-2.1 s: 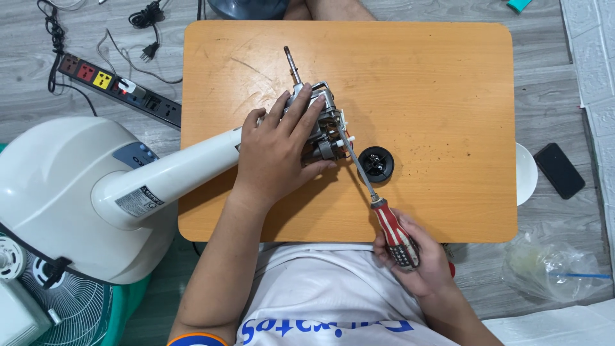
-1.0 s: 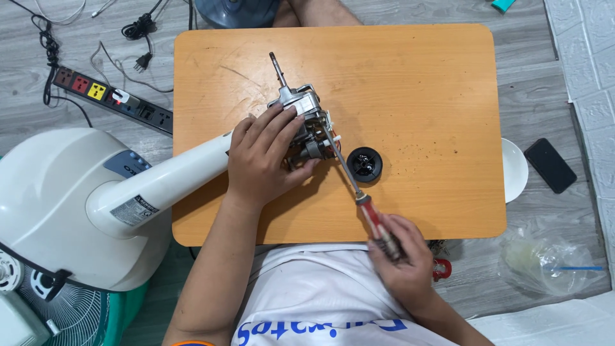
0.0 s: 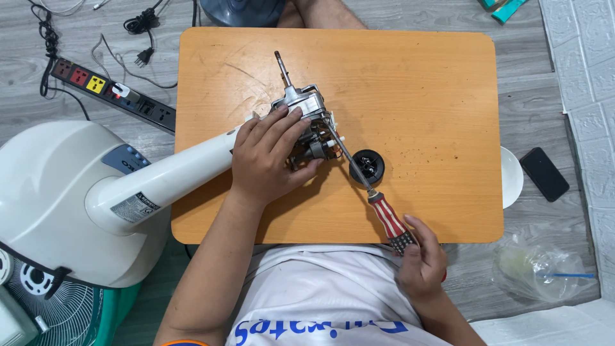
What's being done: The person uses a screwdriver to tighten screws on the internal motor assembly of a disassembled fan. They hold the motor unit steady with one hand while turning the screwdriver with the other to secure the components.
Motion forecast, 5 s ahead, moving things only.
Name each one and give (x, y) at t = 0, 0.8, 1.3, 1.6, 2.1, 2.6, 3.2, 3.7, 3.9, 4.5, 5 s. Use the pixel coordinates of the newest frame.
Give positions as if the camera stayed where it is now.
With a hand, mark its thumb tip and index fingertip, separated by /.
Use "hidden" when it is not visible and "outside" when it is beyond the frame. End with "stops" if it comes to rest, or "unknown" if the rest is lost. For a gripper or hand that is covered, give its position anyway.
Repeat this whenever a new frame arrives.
right hand: (410, 243)/(408, 217) (388, 245)/(410, 229) (385, 250)/(412, 222) (405, 230)/(405, 210) (400, 230)/(397, 214) (393, 229)/(401, 212) (380, 237)/(401, 219) (382, 236)/(398, 213) (404, 222)/(406, 205) (385, 231)/(402, 207) (401, 217)/(388, 200)

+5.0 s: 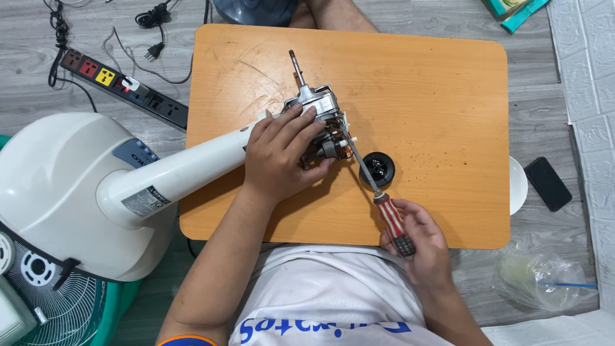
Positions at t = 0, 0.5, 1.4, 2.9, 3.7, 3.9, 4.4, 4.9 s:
screwdriver with stars-and-stripes handle: (379, 194) (390, 190) stops
right hand: (407, 218)/(394, 201) (413, 237)/(422, 203) (414, 234)/(437, 231) (416, 225)/(437, 228) stops

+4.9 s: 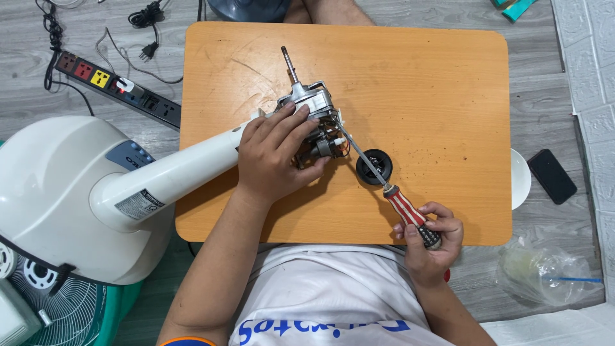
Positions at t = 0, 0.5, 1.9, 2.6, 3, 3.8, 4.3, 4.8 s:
right hand: (412, 224)/(432, 226) (410, 224)/(430, 228) (385, 229)/(398, 209) (394, 227)/(394, 209) (392, 242)/(415, 249) (420, 233)/(419, 220) (415, 222)/(417, 206) (405, 225)/(411, 202)

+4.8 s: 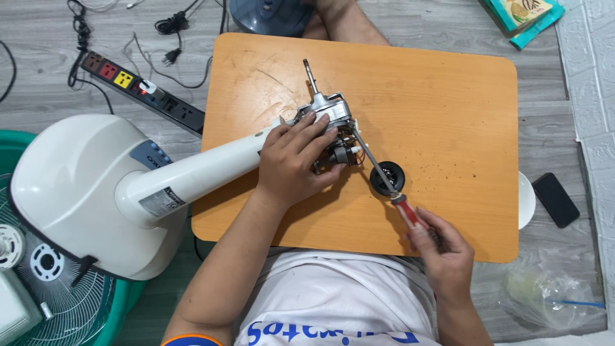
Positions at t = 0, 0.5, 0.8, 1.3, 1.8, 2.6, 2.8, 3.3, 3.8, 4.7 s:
screwdriver with stars-and-stripes handle: (396, 196) (406, 193) (401, 196) (400, 197) (405, 194) (406, 196) (414, 190) (412, 191) (417, 185) (403, 192)
right hand: (415, 233)/(420, 211) (419, 235)/(435, 220) (410, 238)/(422, 220) (413, 245)/(432, 227) (437, 242)/(433, 228) (415, 238)/(439, 232) (427, 232)/(447, 227) (434, 242)/(470, 227) (447, 233)/(468, 220) (428, 231)/(440, 214)

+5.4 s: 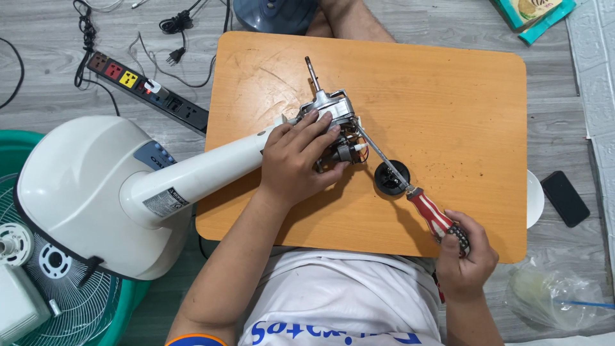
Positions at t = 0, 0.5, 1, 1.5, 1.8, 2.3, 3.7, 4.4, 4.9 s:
screwdriver with stars-and-stripes handle: (411, 190) (410, 191) (410, 191) (411, 186) (400, 193) (396, 196) (410, 189) stops
right hand: (447, 232)/(452, 214) (445, 240)/(468, 229) (446, 244)/(470, 243) (466, 230)/(480, 217) (418, 243)/(451, 224) (405, 235)/(426, 224) (433, 237)/(459, 234) (441, 236)/(453, 232) (439, 235)/(449, 232)

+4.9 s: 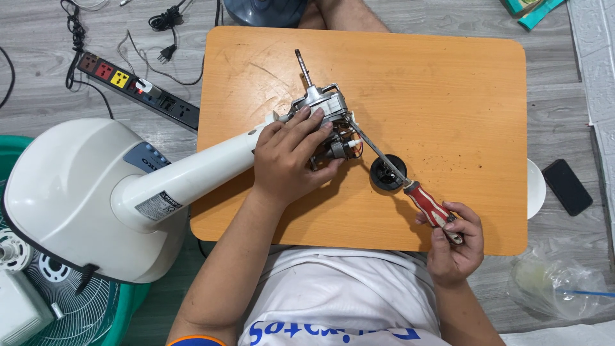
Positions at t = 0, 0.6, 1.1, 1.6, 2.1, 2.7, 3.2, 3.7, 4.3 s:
screwdriver with stars-and-stripes handle: (407, 184) (401, 184) (404, 184) (406, 185) (404, 186) (406, 185) (415, 177) stops
right hand: (437, 231)/(447, 228) (444, 223)/(442, 215) (444, 230)/(448, 223) (432, 237)/(457, 224) (433, 237)/(456, 226) (439, 248)/(491, 236) (460, 225)/(467, 213) (467, 232)/(490, 216) (455, 230)/(486, 230)

